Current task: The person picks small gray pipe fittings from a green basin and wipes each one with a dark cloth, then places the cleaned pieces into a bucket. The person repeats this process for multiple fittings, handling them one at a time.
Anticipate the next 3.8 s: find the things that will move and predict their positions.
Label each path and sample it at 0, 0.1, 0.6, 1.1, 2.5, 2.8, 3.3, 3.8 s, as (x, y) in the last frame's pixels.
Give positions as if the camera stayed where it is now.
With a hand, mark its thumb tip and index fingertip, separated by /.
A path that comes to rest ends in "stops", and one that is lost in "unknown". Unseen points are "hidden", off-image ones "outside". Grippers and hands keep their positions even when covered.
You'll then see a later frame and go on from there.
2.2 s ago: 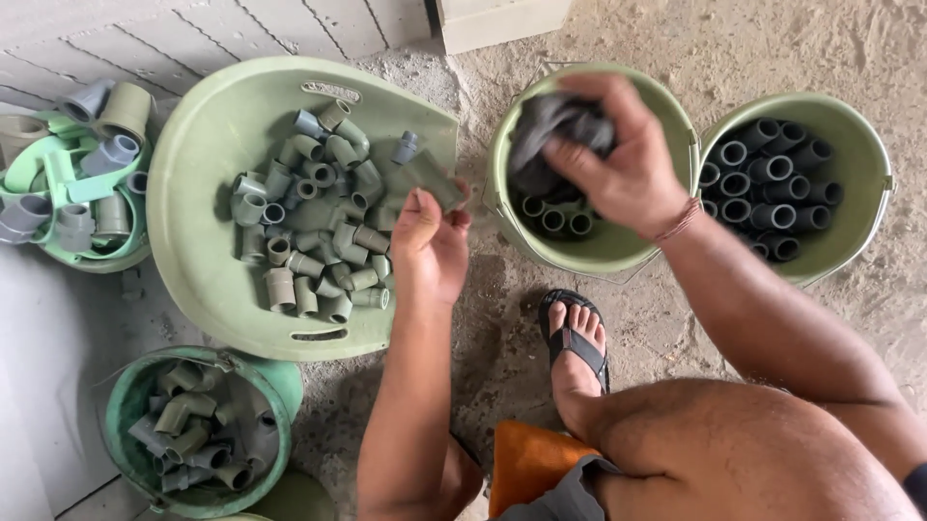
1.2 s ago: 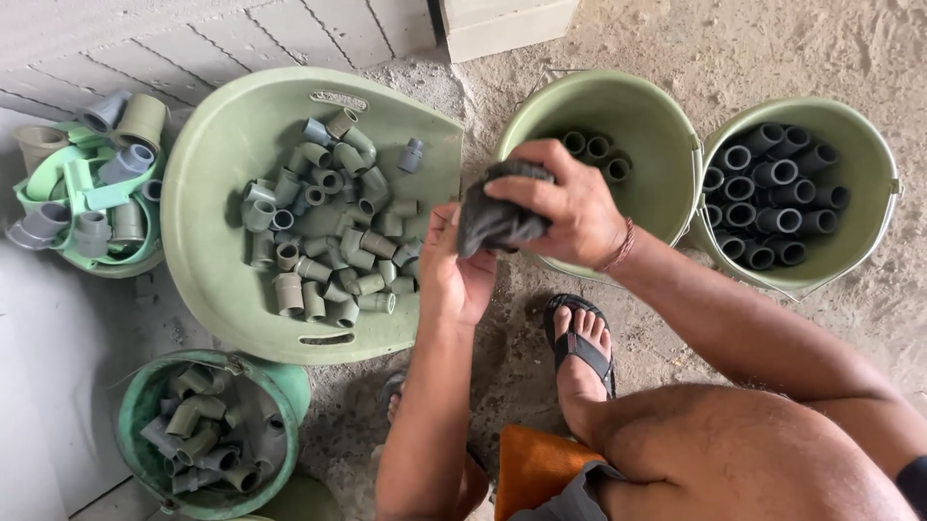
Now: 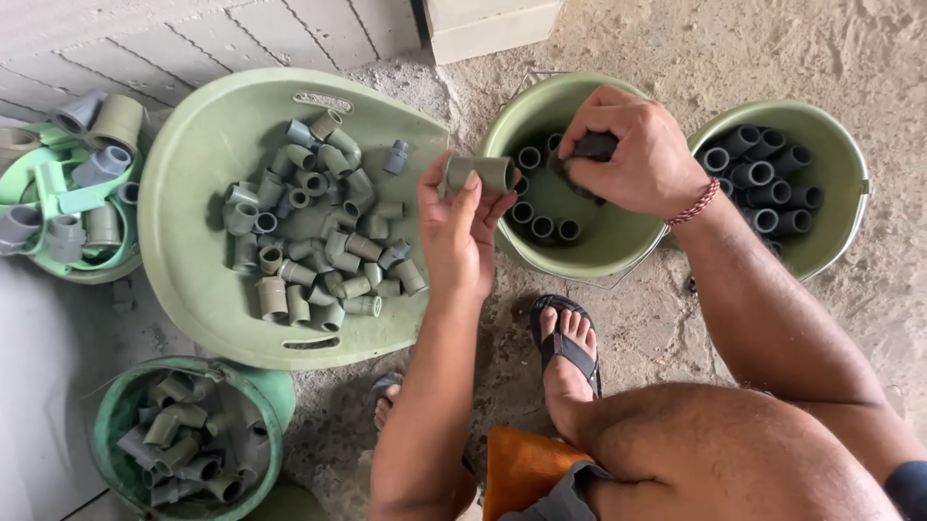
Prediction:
dark cloth: (591, 153) (580, 160) (609, 185) (666, 176) (553, 190) (536, 207) (471, 166) (449, 233)
gray straight pipe fitting: (479, 175) (493, 166) (563, 185) hidden hidden hidden hidden hidden
gray straight pipe fitting: hidden hidden hidden hidden hidden (250, 194) (434, 224) (445, 195)
left hand: (474, 185)/(452, 153) (488, 173)/(468, 151) (488, 183)/(479, 171) (405, 222)/(407, 219) (292, 196)/(292, 191) (250, 223)/(240, 217) (425, 239)/(417, 222) (447, 234)/(453, 242)
right hand: (569, 171)/(562, 157) (538, 197)/(551, 141) (586, 201)/(603, 177) (597, 192)/(611, 197) (549, 155)/(526, 135) (531, 162)/(509, 146) (468, 185)/(460, 162) (467, 232)/(448, 216)

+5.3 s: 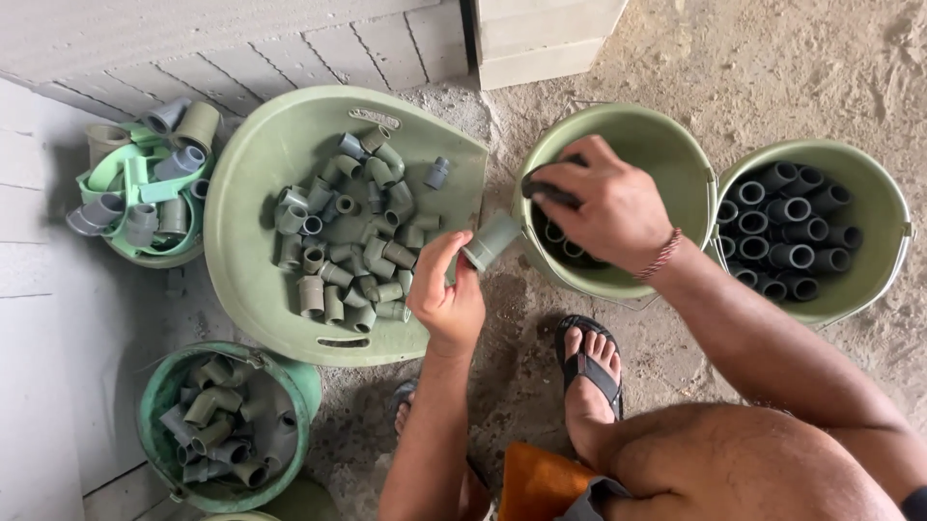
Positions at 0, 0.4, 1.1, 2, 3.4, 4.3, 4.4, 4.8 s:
dark cloth: (550, 190) (538, 214) (527, 216) (532, 229) hidden (631, 173) (627, 173) (592, 201)
gray straight pipe fitting: (491, 240) (478, 247) (509, 250) (487, 236) hidden hidden hidden hidden
left hand: (468, 239)/(466, 234) (476, 246)/(463, 238) (518, 266)/(488, 198) (481, 240)/(469, 216) (391, 244)/(388, 242) (315, 232)/(301, 222) (300, 231)/(278, 212) (348, 222)/(349, 214)
right hand: (538, 201)/(534, 180) (536, 214)/(530, 194) (518, 223)/(515, 195) (520, 230)/(533, 214) (593, 212)/(601, 197) (592, 185)/(637, 157) (586, 182)/(632, 156) (555, 217)/(589, 177)

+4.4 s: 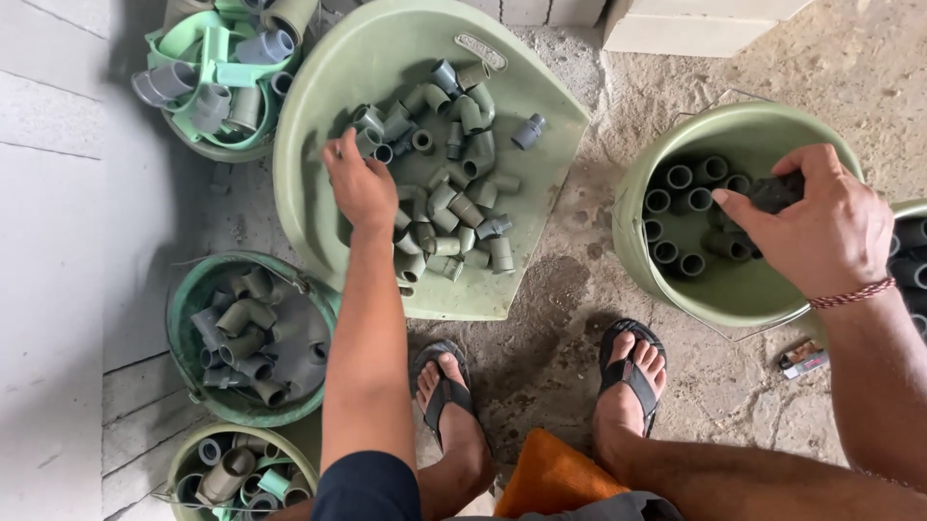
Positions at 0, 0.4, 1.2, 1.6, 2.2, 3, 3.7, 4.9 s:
dark cloth: (775, 194) (733, 217) (724, 230) (727, 234) (654, 277) (625, 244) (647, 255) (648, 256)
brownish gray pipe fitting: hidden hidden hidden hidden hidden hidden (609, 231) (585, 218)
left hand: (372, 161)/(357, 134) (421, 164)/(423, 154) (438, 169)/(427, 158) (360, 179)/(353, 164) (372, 198)/(377, 192) (579, 204)/(595, 201) (598, 214)/(605, 203) (559, 208)/(589, 205)
right hand: (722, 192)/(785, 176) (681, 223)/(738, 189) (687, 220)/(714, 199) (698, 213)/(721, 194) (643, 232)/(640, 222) (611, 253)/(612, 228) (635, 245)/(654, 223) (644, 251)/(666, 230)

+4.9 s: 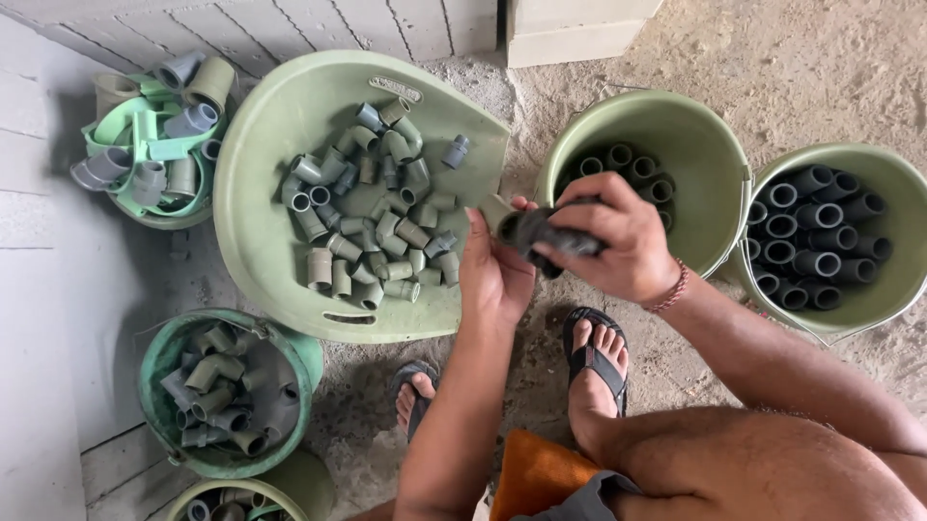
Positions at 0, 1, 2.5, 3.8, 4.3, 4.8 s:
dark cloth: (547, 239) (580, 199) (765, 219) (744, 168) (743, 165) (672, 213)
brownish gray pipe fitting: (500, 217) (526, 236) (647, 237) (682, 225) (666, 232) (653, 246)
left hand: (475, 212)/(501, 204) (546, 238)/(528, 210) (546, 213)/(531, 191) (659, 229)/(690, 214) (641, 229)/(660, 231) (623, 240)/(620, 254)
right hand: (544, 235)/(555, 213) (555, 206)/(572, 182) (643, 249)/(684, 243) (711, 167)/(722, 127) (709, 171)/(719, 131) (664, 221)/(669, 209)

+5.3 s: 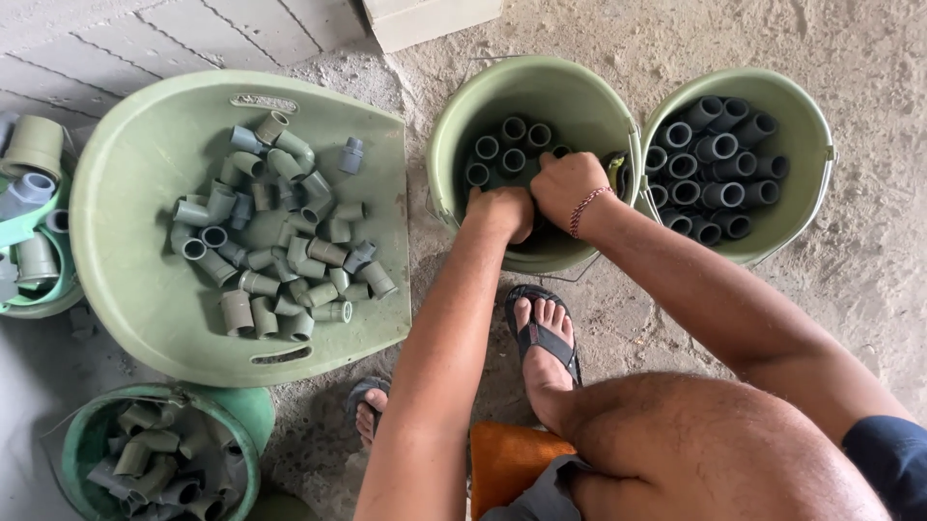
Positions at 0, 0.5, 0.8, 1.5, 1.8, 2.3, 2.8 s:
dark cloth: (616, 174) (615, 160) (615, 163) (585, 117) (530, 143) (477, 189) (463, 220)
left hand: (520, 215)/(526, 228) (515, 214)/(522, 223) (522, 216)/(526, 223) (308, 221)/(308, 187) (221, 296)/(213, 288) (217, 277)/(209, 279) (198, 278)/(185, 276)
right hand: (552, 191)/(554, 194) (553, 193)/(556, 196) (552, 192)/(555, 190) (557, 88)/(568, 65) (521, 110)/(509, 115) (462, 152)/(450, 147) (447, 188)/(443, 173)

